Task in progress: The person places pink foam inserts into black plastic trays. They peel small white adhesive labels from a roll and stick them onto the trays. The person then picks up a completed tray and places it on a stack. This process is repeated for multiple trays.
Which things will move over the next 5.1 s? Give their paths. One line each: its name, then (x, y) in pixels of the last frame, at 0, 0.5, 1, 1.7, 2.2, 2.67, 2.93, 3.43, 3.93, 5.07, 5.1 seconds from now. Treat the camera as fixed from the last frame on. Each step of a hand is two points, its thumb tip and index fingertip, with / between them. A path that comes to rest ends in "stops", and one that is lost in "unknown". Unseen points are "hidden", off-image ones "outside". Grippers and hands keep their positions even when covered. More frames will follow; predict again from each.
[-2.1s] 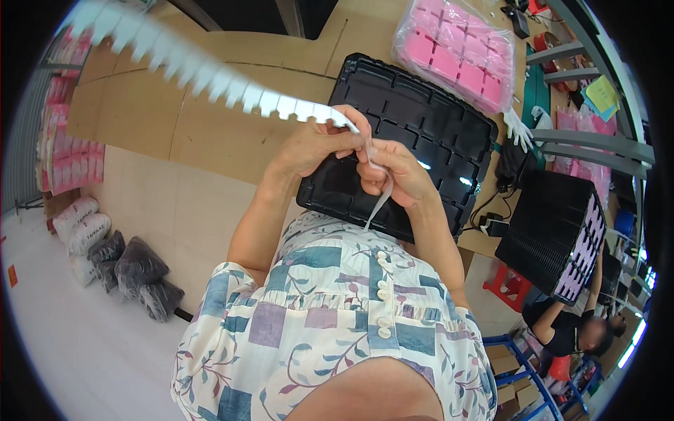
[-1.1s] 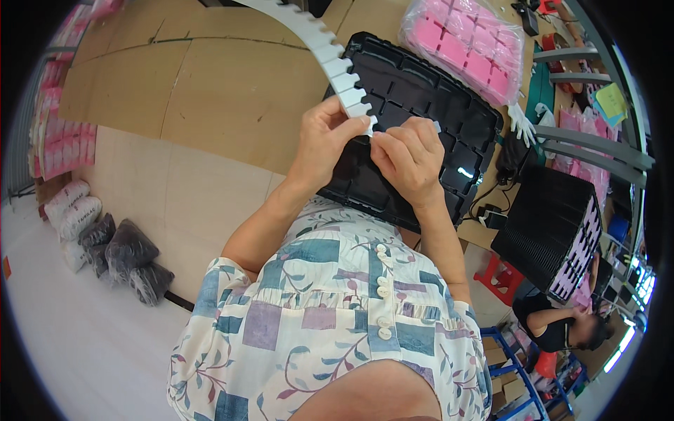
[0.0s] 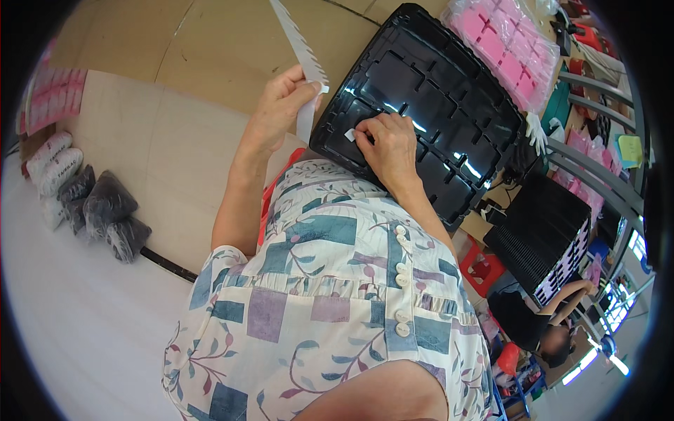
white adhesive label strip: (302, 51) (317, 45) (336, 45) (318, 21) (317, 11) (173, 73) (187, 52) (268, 35) (326, 22) outside outside
small white label: (351, 135) (352, 133) (399, 123) hidden hidden hidden hidden hidden hidden hidden hidden
small white label: hidden hidden hidden hidden (374, 82) (427, 40) (420, 40) (420, 40) (414, 48) hidden hidden
small white label: hidden hidden hidden hidden hidden hidden hidden hidden hidden (420, 114) (436, 120)
left hand: (320, 85)/(325, 84) (326, 73)/(332, 72) (337, 78)/(342, 70) (371, 86)/(373, 82) (368, 67)/(376, 80) (316, 54)/(318, 60) (309, 54)/(311, 61) (344, 63)/(349, 68) (354, 74)/(355, 65) (417, 58)/(419, 73) (415, 57)/(416, 71)
right hand: (360, 133)/(364, 133) (360, 132)/(366, 127) (404, 124)/(405, 127) (380, 96)/(383, 91) (382, 94)/(388, 85) (433, 41)/(432, 44) (426, 37)/(429, 38) (426, 38)/(432, 39) (421, 54)/(427, 55) (443, 118)/(445, 113) (450, 123)/(452, 119)

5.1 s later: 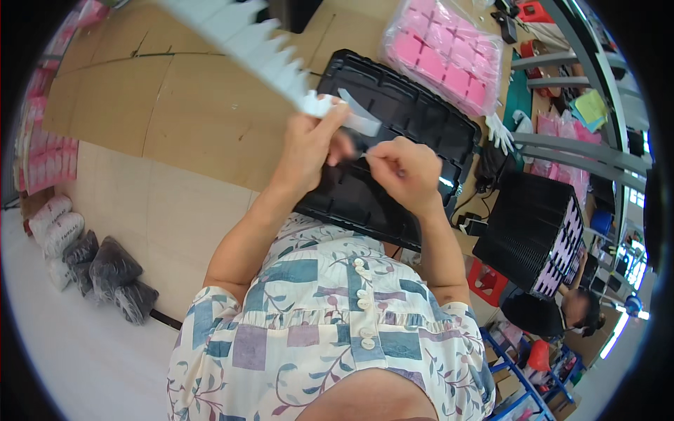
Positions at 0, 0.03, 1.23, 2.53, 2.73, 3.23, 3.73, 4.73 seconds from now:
white adhesive label strip: (263, 58) (247, 66) (479, 147) (394, 107) (347, 115) (370, 143) (104, 163) (195, 16)
small white label: (360, 155) (376, 156) hidden hidden hidden hidden hidden hidden
small white label: hidden hidden hidden (390, 174) (437, 204) (421, 221) (419, 220) hidden
left hand: (344, 105)/(350, 118) (341, 105)/(348, 117) (375, 158)/(376, 157) (379, 123)/(392, 139) (326, 121)/(330, 121) (324, 132)/(326, 135) (111, 170)/(108, 166) (402, 44)/(400, 44)
right hand: (383, 152)/(382, 148) (391, 155)/(391, 151) (455, 136)/(460, 138) (402, 180)/(405, 178) (445, 203)/(446, 205) (428, 219)/(431, 218) (425, 220)/(428, 218) (474, 230)/(475, 234)

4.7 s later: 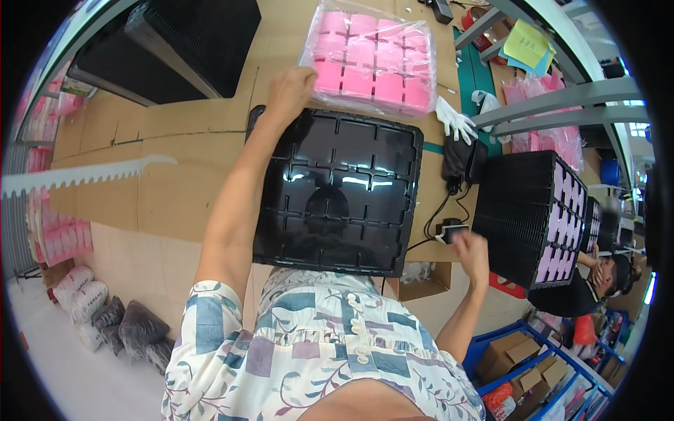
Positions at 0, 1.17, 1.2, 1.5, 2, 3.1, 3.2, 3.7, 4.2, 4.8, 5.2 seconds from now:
pink foam insert: (371, 58) (367, 42) (369, 40) (368, 60) (339, 146) (333, 211) stops
left hand: (314, 77)/(316, 77) (337, 47)/(340, 55) (336, 47)/(338, 52) (305, 71)/(312, 68) (271, 157)/(271, 152) (257, 229)/(252, 233) (259, 230)/(253, 233) (263, 230)/(258, 231) (261, 229)/(255, 234) (258, 231)/(253, 235) (252, 230)/(250, 226)
right hand: (455, 238)/(458, 242) (380, 62)/(387, 61) (377, 63)/(384, 61) (383, 82)/(370, 74) (408, 172)/(404, 173) (400, 245)/(416, 228) (400, 243)/(417, 227) (403, 241)/(421, 224) (406, 240)/(419, 224) (405, 239)/(420, 220) (409, 242)/(419, 237)

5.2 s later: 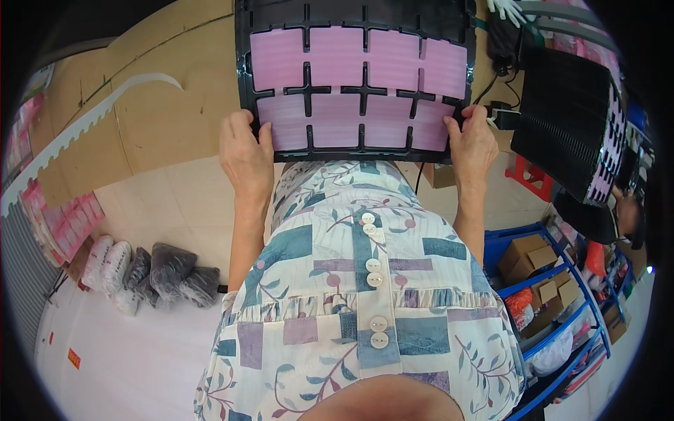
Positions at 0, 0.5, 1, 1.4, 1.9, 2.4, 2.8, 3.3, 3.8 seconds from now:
pink foam insert: (360, 79) (362, 76) (360, 70) (361, 66) (357, 66) (358, 55) stops
left hand: (258, 125)/(255, 120) (301, 141)/(299, 120) (333, 116)/(341, 94) (330, 81)/(334, 71) outside (370, 61)/(376, 30) (331, 67)/(323, 31) (309, 42)/(275, 2) (337, 35)/outside
right hand: (456, 122)/(467, 116) (424, 149)/(435, 124) (394, 117)/(400, 92) (395, 88)/(402, 72) (399, 58)/(405, 42) (413, 14)/outside (411, 54)/(410, 37) (437, 34)/(452, 13) (472, 31)/(475, 20)

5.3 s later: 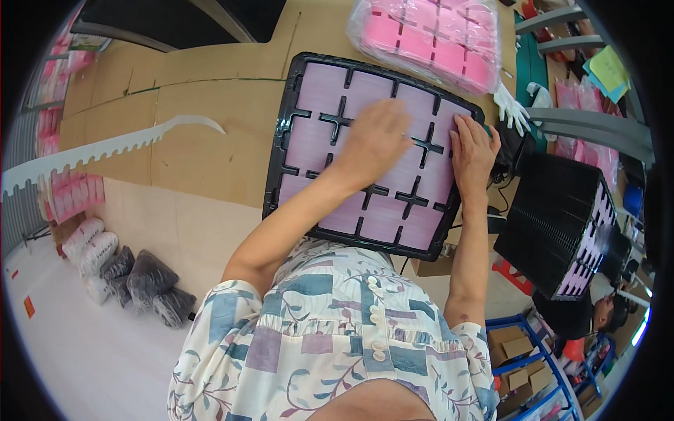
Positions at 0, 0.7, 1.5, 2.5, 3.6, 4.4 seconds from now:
black plastic tray: (377, 156) (377, 156) (369, 160) (374, 152) (580, 251) (586, 259)
pink foam insert: (377, 156) (377, 156) (370, 158) (375, 151) (580, 252) (587, 258)
left hand: (409, 145)/(409, 115) (321, 95)/(328, 75) (296, 190)/(275, 158) (295, 158)/(283, 135) (562, 247)/(576, 211) (548, 256)/(567, 222)
right hand: (455, 133)/(459, 117) (453, 134)/(462, 113) (440, 228)/(455, 218) (446, 214)/(448, 207) (594, 279)/(591, 275) (597, 285)/(603, 280)

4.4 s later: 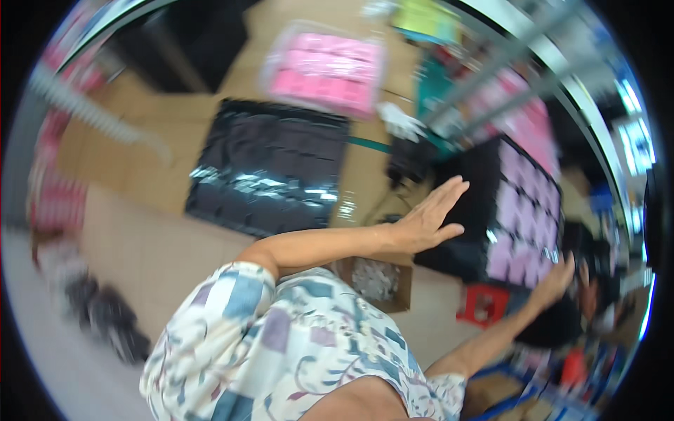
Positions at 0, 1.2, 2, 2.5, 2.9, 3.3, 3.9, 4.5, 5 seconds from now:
white adhesive label strip: (100, 121) (135, 134) (155, 139) (143, 145) (124, 205) (147, 191) (161, 173) (159, 167) (152, 172)
small white label: hidden hidden hidden (198, 182) (234, 186) (228, 202) (234, 200) (236, 200) hidden
left hand: (462, 232)/(469, 190) (197, 181)/(205, 162) (201, 168)/(203, 164) (199, 165)/(203, 164) (153, 225)/(155, 231) (197, 224)/(200, 229) (207, 204)/(213, 203) (216, 202)/(216, 198) (219, 195)/(220, 191)
right hand: (564, 276)/(572, 269) (211, 174)/(205, 184) (214, 173)/(218, 169) (207, 186)/(202, 184) (236, 183)/(240, 183) (230, 199)/(236, 197) (237, 196)/(240, 194) (244, 198)/(243, 199) (235, 191)/(233, 190)

